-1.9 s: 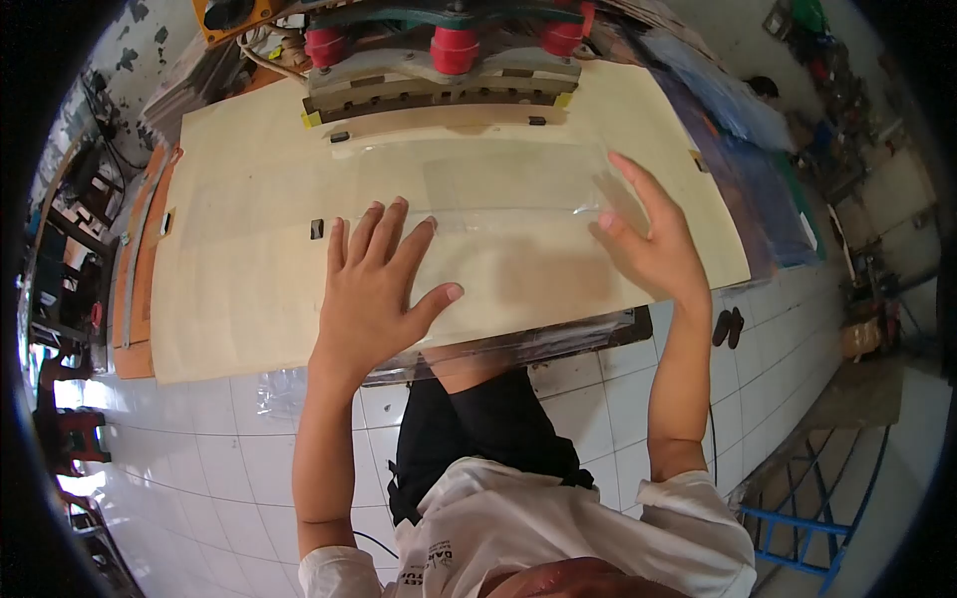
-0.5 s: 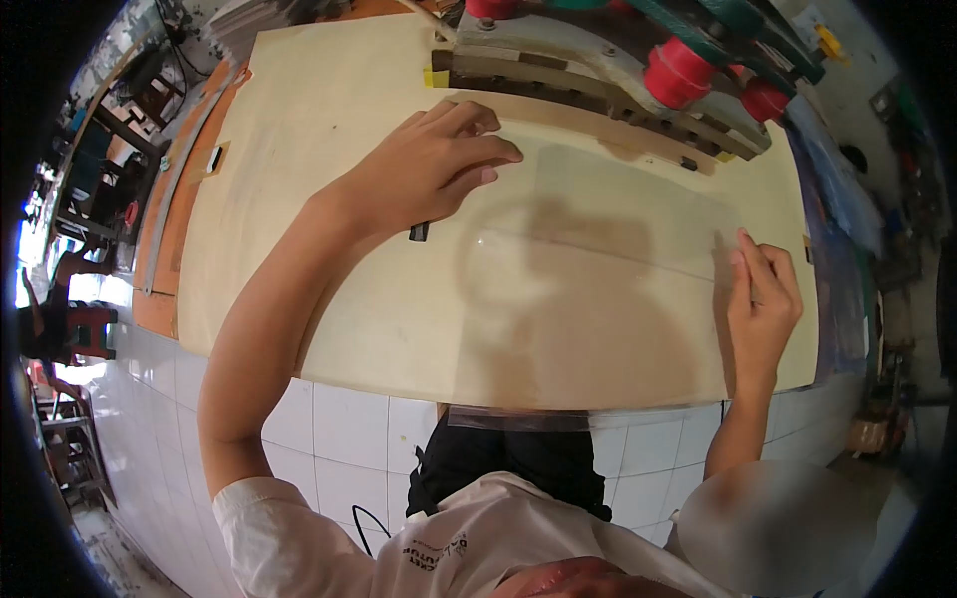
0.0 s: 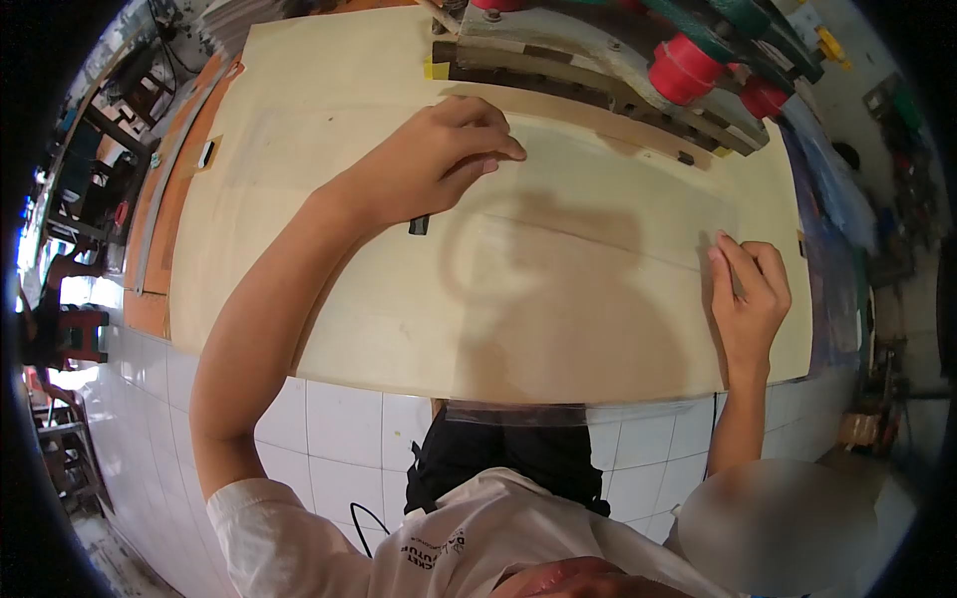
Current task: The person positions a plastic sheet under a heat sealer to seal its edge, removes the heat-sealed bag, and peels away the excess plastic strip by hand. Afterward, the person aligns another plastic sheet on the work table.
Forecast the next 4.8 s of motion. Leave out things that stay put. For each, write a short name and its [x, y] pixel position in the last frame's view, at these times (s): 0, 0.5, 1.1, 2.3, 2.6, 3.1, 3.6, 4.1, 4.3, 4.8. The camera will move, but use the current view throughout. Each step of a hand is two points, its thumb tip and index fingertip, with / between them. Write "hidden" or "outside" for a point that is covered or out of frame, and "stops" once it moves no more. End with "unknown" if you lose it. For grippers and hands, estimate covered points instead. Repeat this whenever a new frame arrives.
clear plastic sheet with a sealed flap: [591, 272] [598, 268] [596, 271] [604, 272] [607, 270] [600, 271] [609, 281] [622, 280] [617, 287] [613, 277]
left hand: [490, 164]/[520, 153] [496, 184]/[521, 168] [473, 157]/[505, 150] [498, 194]/[510, 129] [496, 186]/[505, 122] [496, 190]/[505, 126] [501, 221]/[520, 142] [506, 221]/[518, 158] [500, 212]/[511, 155] [501, 212]/[513, 155]
right hand: [721, 252]/[725, 234] [714, 254]/[719, 230] [707, 251]/[714, 206] [710, 286]/[729, 216] [703, 277]/[726, 215] [698, 271]/[720, 219] [700, 267]/[721, 226] [746, 243]/[742, 218] [735, 247]/[734, 213] [722, 240]/[714, 208]

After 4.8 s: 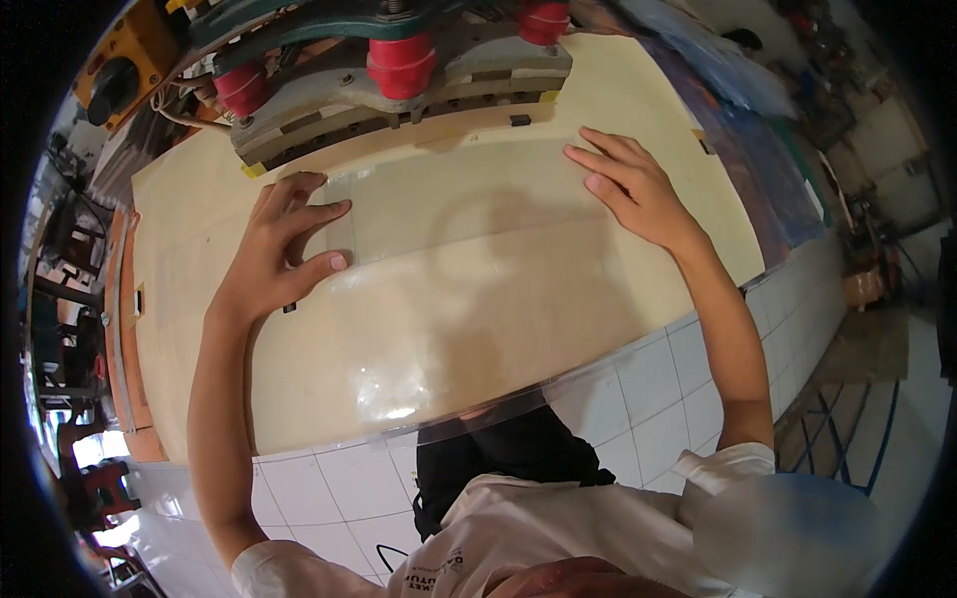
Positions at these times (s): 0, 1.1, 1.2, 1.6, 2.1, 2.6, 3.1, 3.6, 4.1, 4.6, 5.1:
narrow clear plastic strip: [197, 266] [197, 266] [197, 266] [197, 266] [197, 266] [197, 266] [197, 266] [222, 259] [217, 257] [278, 251] [340, 256]
left hand: [345, 263]/[340, 208] [322, 241]/[325, 206] [329, 252]/[327, 208] [338, 275]/[331, 202] [337, 275]/[329, 202] [340, 276]/[333, 206] [317, 267]/[313, 202] [171, 286]/[151, 274] [153, 256]/[155, 264] [377, 277]/[365, 256] [382, 364]/[361, 313]
right hand: [589, 182]/[568, 154] [584, 177]/[565, 147] [584, 176]/[564, 148] [583, 176]/[566, 147] [586, 176]/[566, 146] [473, 306]/[429, 261] [404, 353]/[362, 304] [402, 351]/[365, 302] [404, 350]/[366, 301] [384, 310]/[385, 286] [398, 235]/[367, 254]

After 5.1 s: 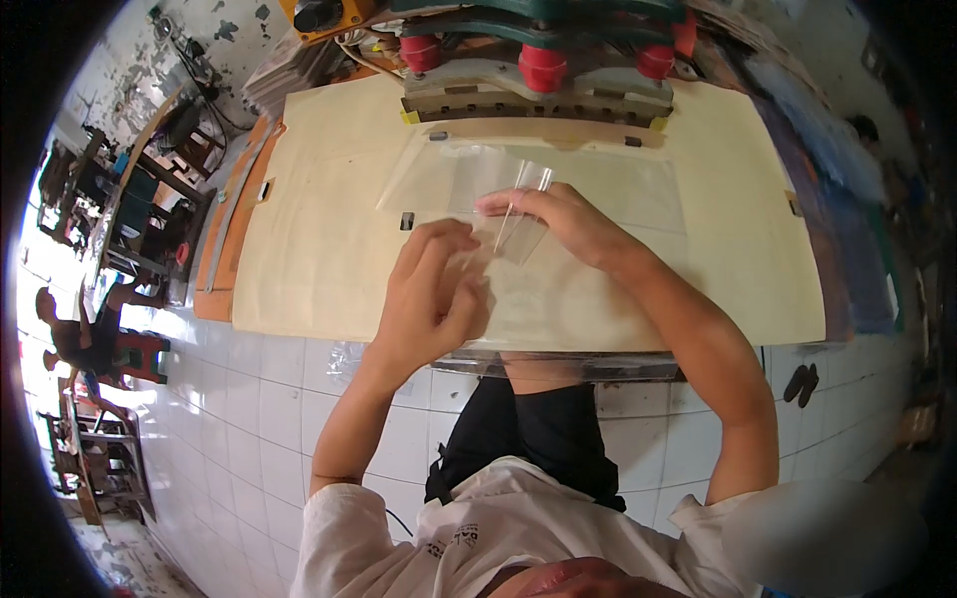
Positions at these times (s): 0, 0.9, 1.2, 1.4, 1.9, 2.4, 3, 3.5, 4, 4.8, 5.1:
narrow clear plastic strip: [464, 194] [492, 192] [545, 190] [551, 183] [573, 181] [575, 176] [574, 176] [575, 182] [570, 179] [569, 162] [568, 161]
left hand: [469, 278]/[469, 229] [480, 278]/[478, 243] [480, 280]/[479, 242] [480, 279]/[479, 243] [483, 244]/[479, 203] [503, 230]/[504, 165] [506, 233]/[503, 163] unknown
right hand: [513, 191]/[484, 204] [561, 159]/[534, 187] [652, 157]/[664, 183] [659, 183]/[672, 198] [653, 190]/[669, 200] [664, 187]/[672, 182] [672, 190]/[676, 177] [667, 174]/[666, 170] [669, 176]/[666, 184] [689, 173]/[677, 172] [695, 173]/[681, 171]

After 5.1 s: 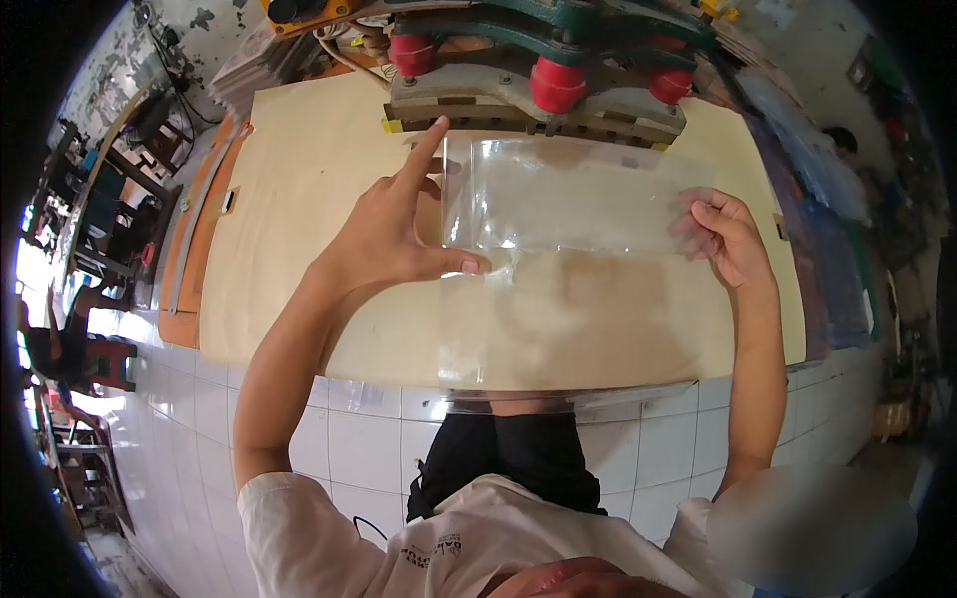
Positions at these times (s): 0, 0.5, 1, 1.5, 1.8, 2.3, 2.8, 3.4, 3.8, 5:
clear plastic sheet with a sealed flap: [571, 272] [573, 272] [572, 260] [575, 279] [571, 280] [567, 284] [576, 302] [742, 298] [838, 241] [821, 245]
narrow clear plastic strip: [576, 194] [577, 194] [583, 188] [577, 218] [573, 220] [573, 227] [587, 265] hidden hidden hidden
left hand: [478, 258]/[438, 123] [448, 254]/[458, 138] [442, 249]/[463, 180] [458, 207]/[454, 165] [457, 213]/[461, 200] [457, 211]/[462, 198] [470, 238]/[473, 219] [497, 279]/[510, 251] [492, 272]/[501, 257] [492, 280]/[503, 277]
right hand: [695, 203]/[680, 199] [696, 204]/[681, 199] [708, 220]/[694, 210] [701, 229]/[689, 218] [700, 234]/[691, 221] [695, 238]/[682, 205] [702, 257]/[687, 247] [863, 321]/[851, 320] [924, 277]/[914, 281] [846, 188]/[842, 184]

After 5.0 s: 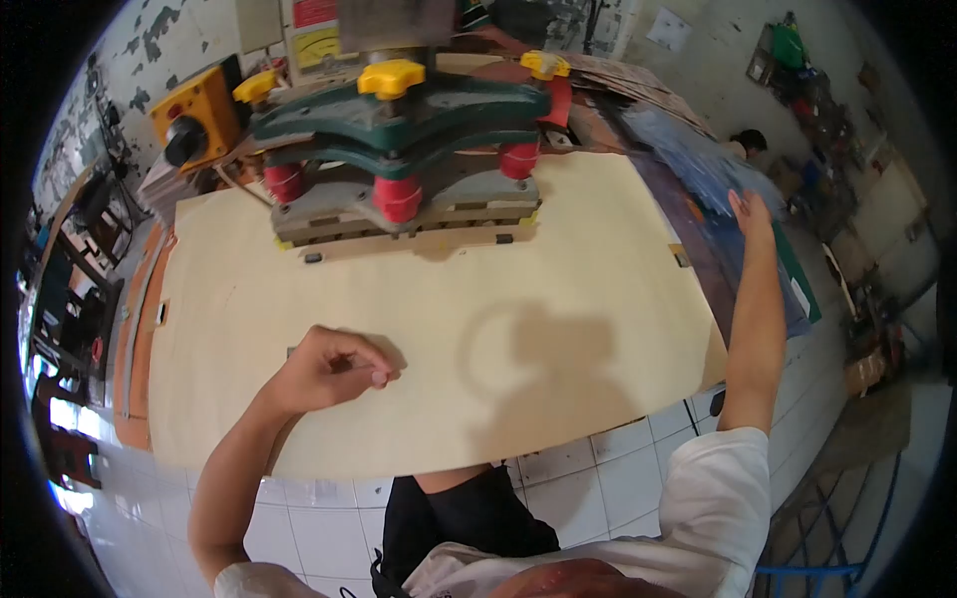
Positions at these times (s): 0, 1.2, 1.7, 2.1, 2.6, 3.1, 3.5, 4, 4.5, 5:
plain clear plastic sheet: hidden [735, 277] [737, 272] [737, 272] [742, 276] [748, 233] [760, 225] [777, 216] [773, 191] [675, 270]
left hand: [380, 378]/[388, 374] [369, 459]/[358, 428] [369, 451]/[357, 421] [370, 450]/[359, 419] [368, 449]/[358, 418] [369, 449]/[354, 419] [370, 450]/[357, 420] stops
right hand: [747, 190]/[744, 188] [744, 315]/[755, 304] [752, 305]/[757, 306] [764, 313]/[759, 308] [767, 314]/[769, 306] [813, 237]/[815, 234] [834, 220]/[834, 220] [842, 191]/[839, 184] [836, 143]/[842, 139] [713, 335]/[738, 297]

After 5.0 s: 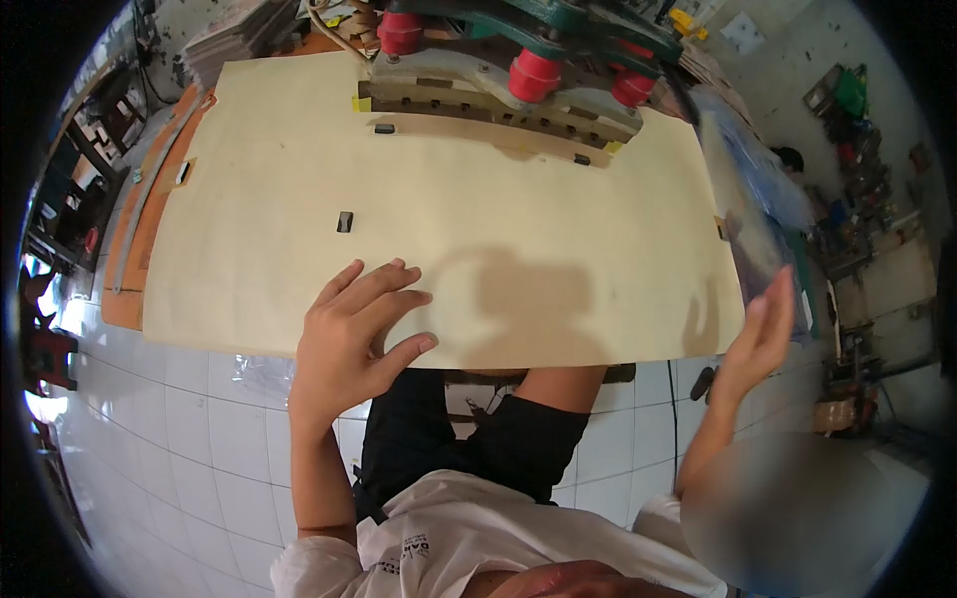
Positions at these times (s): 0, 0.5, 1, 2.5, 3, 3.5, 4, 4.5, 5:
plain clear plastic sheet: [740, 232] [607, 280] [512, 307] [513, 291] [476, 283] [481, 268] [475, 254] [465, 246] [467, 248]
left hand: [431, 343]/[421, 300] [429, 341]/[419, 301] [411, 389]/[392, 338] [413, 388]/[393, 349] [350, 365]/[325, 335] [359, 189]/[346, 191] [379, 181]/[320, 174] [380, 173]/[318, 169] [377, 172]/[316, 165]
right hand: [761, 297]/[785, 273] [515, 423]/[549, 383] [424, 471]/[459, 395] [658, 313]/[651, 289] [615, 279]/[605, 262] [589, 211]/[579, 210] [586, 203]/[581, 202] stops

